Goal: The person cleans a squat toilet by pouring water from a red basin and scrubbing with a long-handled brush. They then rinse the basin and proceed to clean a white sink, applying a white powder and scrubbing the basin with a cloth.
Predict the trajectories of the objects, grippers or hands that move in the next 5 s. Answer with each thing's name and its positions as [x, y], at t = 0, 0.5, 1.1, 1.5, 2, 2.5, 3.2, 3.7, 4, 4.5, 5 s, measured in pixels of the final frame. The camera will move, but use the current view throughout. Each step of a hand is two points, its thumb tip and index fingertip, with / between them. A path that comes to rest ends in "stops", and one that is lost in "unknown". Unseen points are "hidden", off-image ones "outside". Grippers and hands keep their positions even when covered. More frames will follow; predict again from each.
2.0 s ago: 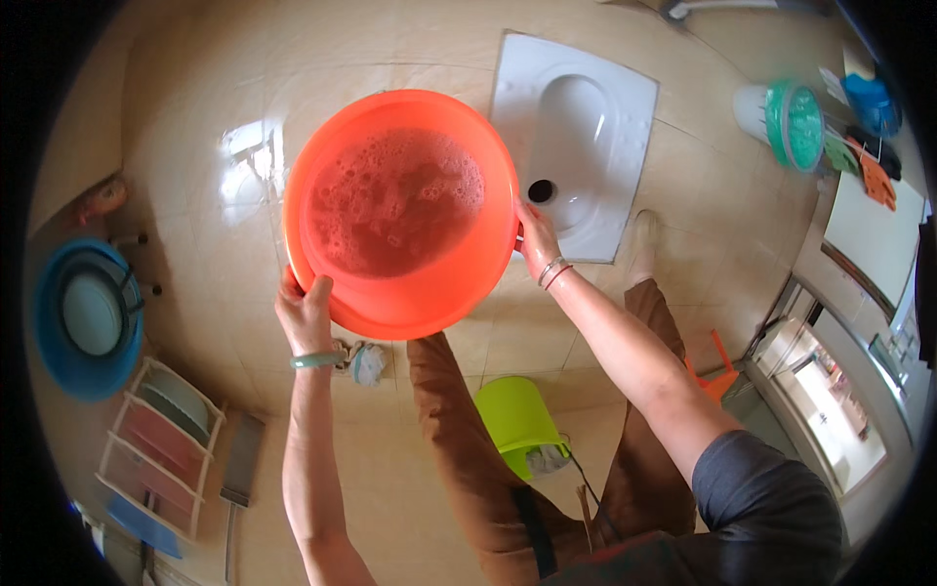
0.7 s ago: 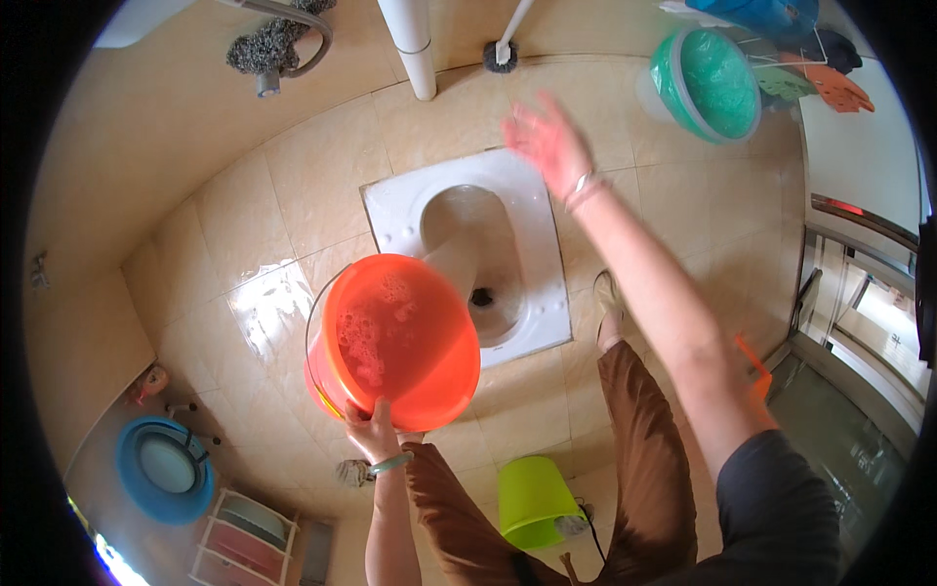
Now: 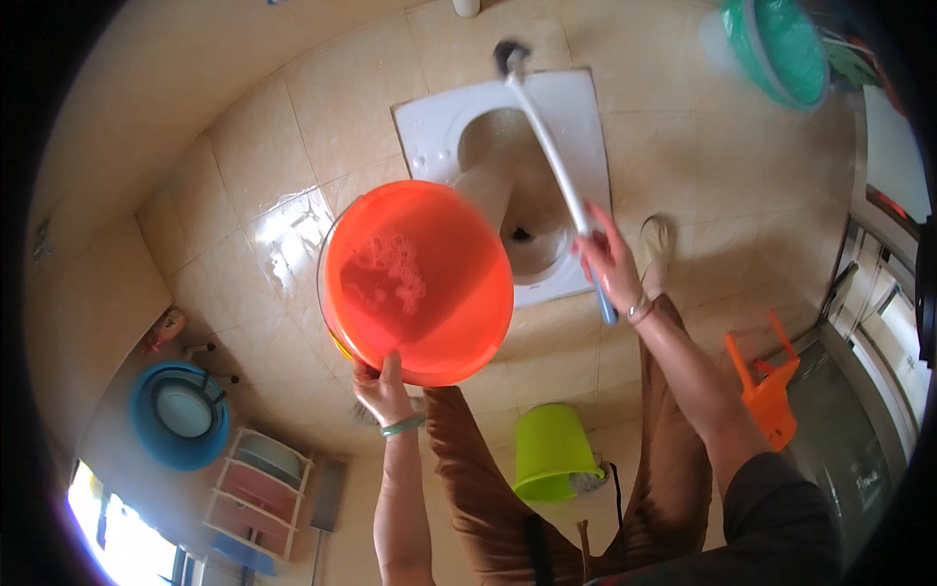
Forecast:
red plastic bucket: [416, 284] [386, 293] [351, 314] [361, 302] stops
long-handled toilet brush: [556, 168] [513, 296] [516, 288] [527, 306] [495, 244] [494, 204] [563, 277] [568, 293] [562, 293] [585, 271] [559, 251]
left hand: [388, 350]/[377, 341] [327, 375]/[313, 356] [304, 373]/[293, 369] [465, 403]/[471, 399] [525, 289]/[527, 299] [521, 245]/[524, 253] [579, 308]/[576, 313] [596, 302]/[616, 314] [588, 294]/[603, 307] [621, 275]/[636, 285] [498, 329]/[499, 319]
right hand: [579, 242]/[584, 210] [521, 332]/[528, 339] [527, 321]/[537, 331] [540, 342]/[547, 346] [519, 305]/[518, 297] [516, 286]/[515, 274] [564, 320]/[572, 304] [608, 330]/[602, 305] [583, 319]/[579, 306] [632, 315]/[615, 289] [613, 274]/[595, 254]

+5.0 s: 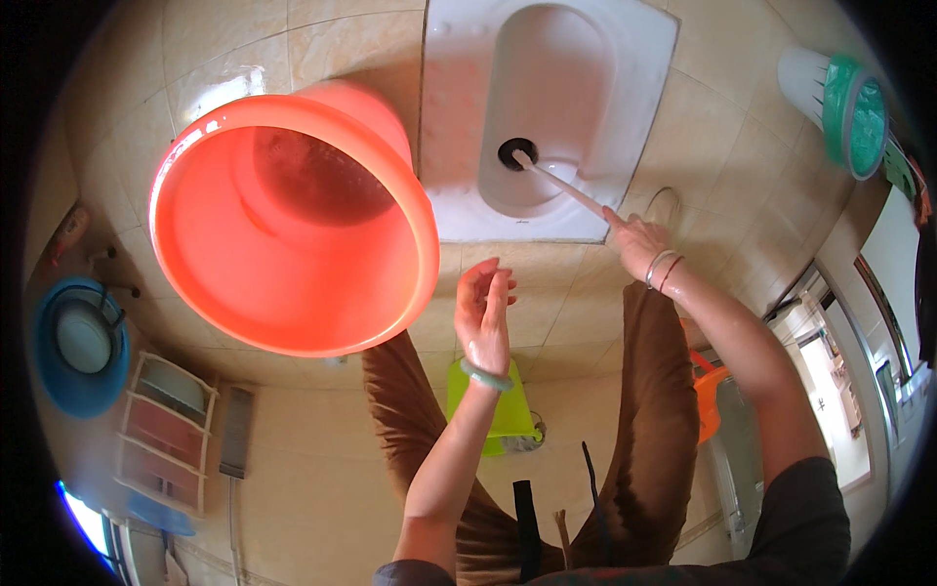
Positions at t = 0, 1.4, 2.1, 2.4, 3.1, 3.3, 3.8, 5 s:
long-handled toilet brush: [574, 192] [530, 156] [538, 159] [521, 159] [539, 203] [525, 226] [550, 242] [536, 270]
left hand: [499, 278]/[496, 263] [530, 161]/[546, 154] [524, 183]/[547, 184] [522, 194]/[546, 197] [560, 225]/[538, 210] [533, 257]/[521, 238] [598, 273]/[590, 261] [268, 313]/[254, 308]
right hand: [630, 238]/[612, 209] [560, 184]/[556, 182] [550, 182]/[550, 174] [559, 192]/[549, 177] [553, 238]/[552, 248] [529, 272]/[527, 274] [577, 301]/[575, 301] [587, 333]/[595, 328]

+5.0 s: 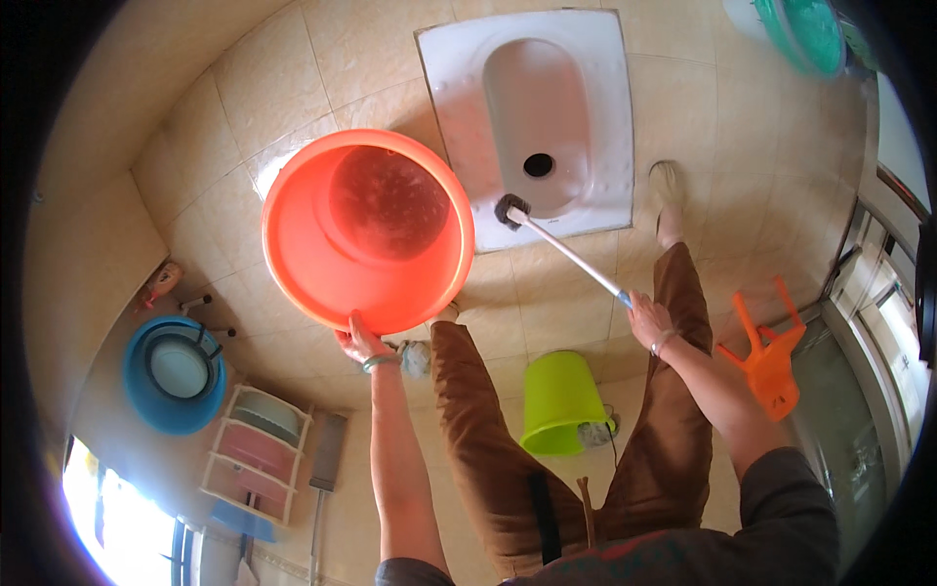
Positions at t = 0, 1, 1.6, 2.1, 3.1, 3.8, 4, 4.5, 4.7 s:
red plastic bucket: [367, 231] [433, 180] [409, 205] [413, 216] [459, 170] [459, 169] [458, 152] [513, 161] [507, 163]
long-handled toilet brush: [572, 256] [574, 175] [541, 116] [568, 191] [595, 169] [610, 210] [612, 224] [672, 192] [673, 166]
left hand: [353, 310]/[341, 309] [368, 270]/[358, 276] [329, 281]/[316, 273] [342, 281]/[333, 282] [450, 212]/[436, 216] [506, 181]/[488, 190] [539, 157]/[519, 170] [620, 174]/[605, 181] [620, 163]/[605, 169]
right hand: [628, 305]/[636, 300] [607, 239]/[609, 268] [555, 179]/[558, 159] [608, 256]/[604, 227] [623, 238]/[624, 206] [647, 268]/[635, 239] [646, 265]/[632, 243] [687, 188]/[665, 186] [679, 168]/[660, 161]

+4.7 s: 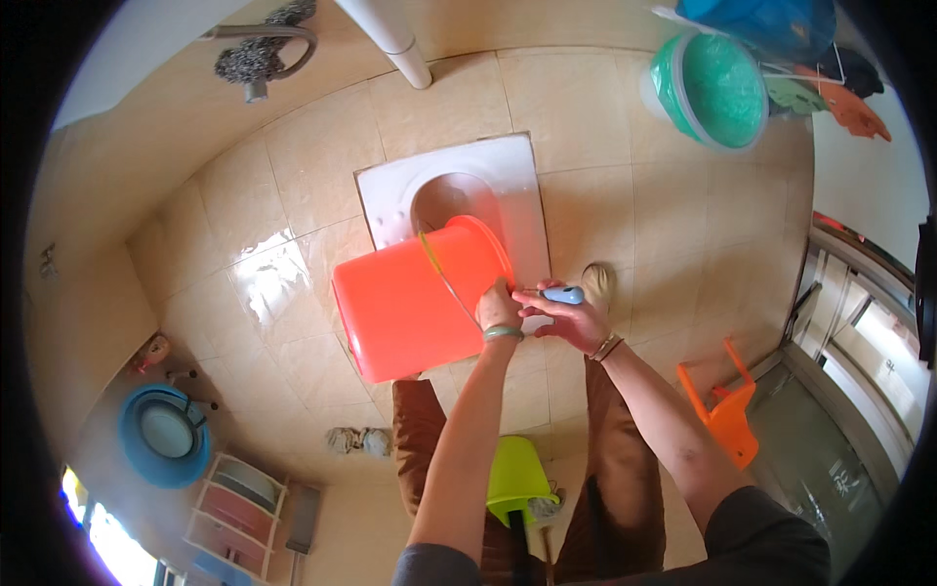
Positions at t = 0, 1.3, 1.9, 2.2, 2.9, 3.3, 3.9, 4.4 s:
red plastic bucket: [422, 299] [312, 221] [310, 223] stops
long-handled toilet brush: [546, 294] [484, 114] [457, 204] [514, 46] [500, 2] outside outside [471, 1]
left hand: [519, 285]/[509, 291] [310, 310]/[309, 305] [334, 312]/[349, 298] [451, 151]/[454, 136] [468, 107]/[482, 96] [481, 121]/[493, 107] [451, 140]/[458, 126] [373, 259]/[417, 245]
right hand: [550, 296]/[536, 290] [517, 145]/[514, 147] [503, 188]/[504, 184] [537, 5]/[552, 19] outside outside outside [384, 180]/[399, 171]

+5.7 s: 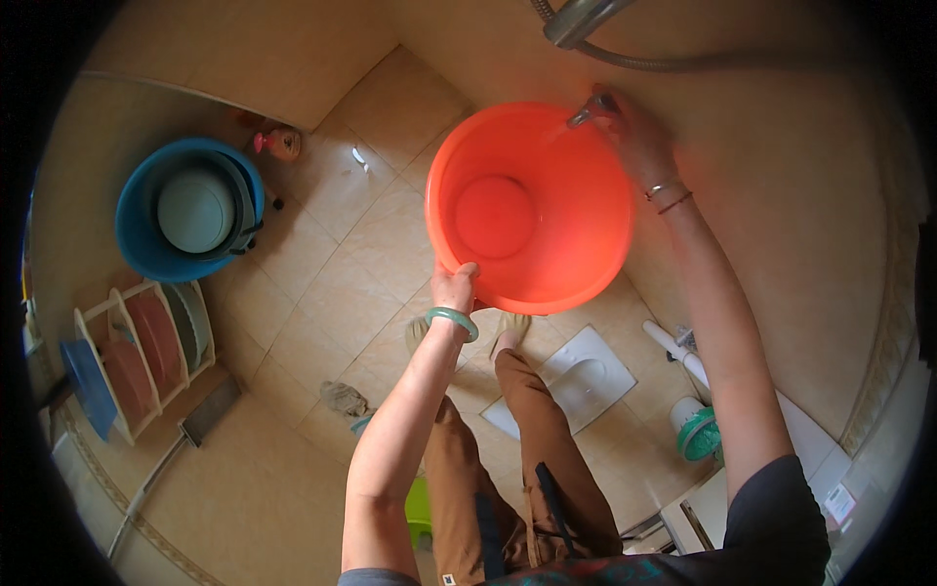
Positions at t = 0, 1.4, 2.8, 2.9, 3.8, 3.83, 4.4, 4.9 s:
red plastic bucket: [529, 208] [510, 197] [540, 249] [543, 279] [546, 455] [543, 456] [534, 462] [552, 382]
left hand: [473, 260]/[462, 240] [446, 242]/[445, 227] [464, 280]/[466, 266] [469, 303]/[468, 283] [537, 435]/[527, 433] [538, 435]/[527, 432] [531, 440]/[515, 439] [505, 377]/[497, 372]
right hand: [609, 116]/[603, 98] [630, 124]/[628, 113] [514, 342]/[519, 306] [508, 358]/[512, 329] [547, 465]/[544, 463] [548, 465]/[544, 463] [547, 458]/[543, 456] [543, 430]/[540, 426]

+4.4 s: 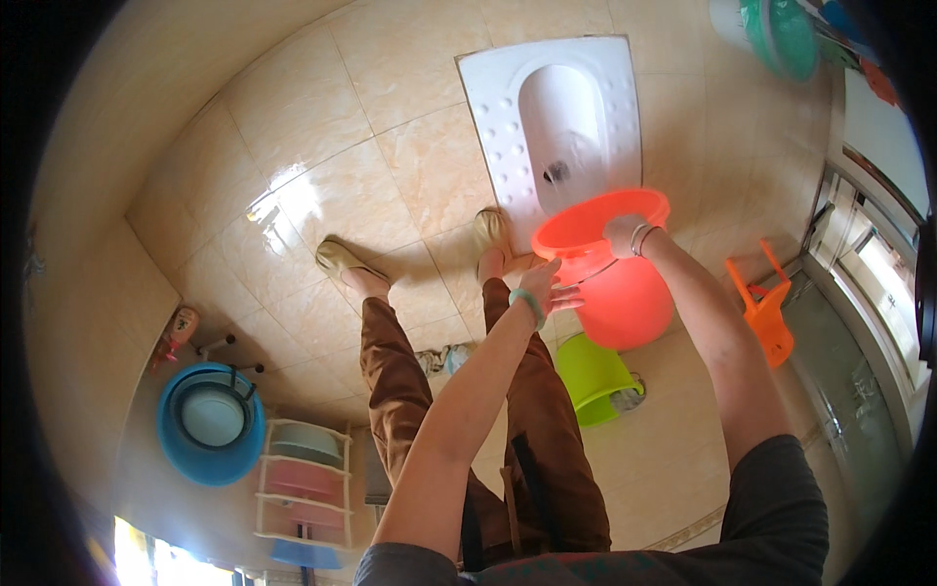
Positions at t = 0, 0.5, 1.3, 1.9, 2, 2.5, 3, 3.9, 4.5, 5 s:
red plastic bucket: [608, 264] [426, 204] [191, 176] [183, 171] [183, 171] [183, 171] [183, 171] [183, 171] [183, 171] hidden
left hand: [559, 256]/[554, 262] [401, 257]/[407, 251] [216, 238]/[225, 234] [82, 308]/[96, 256] [85, 315]/[100, 262] [153, 429]/[152, 339] [828, 458]/[843, 422] [922, 324]/[917, 324] unknown
right hand: [619, 243]/[616, 243] [501, 271]/[493, 268] unknown

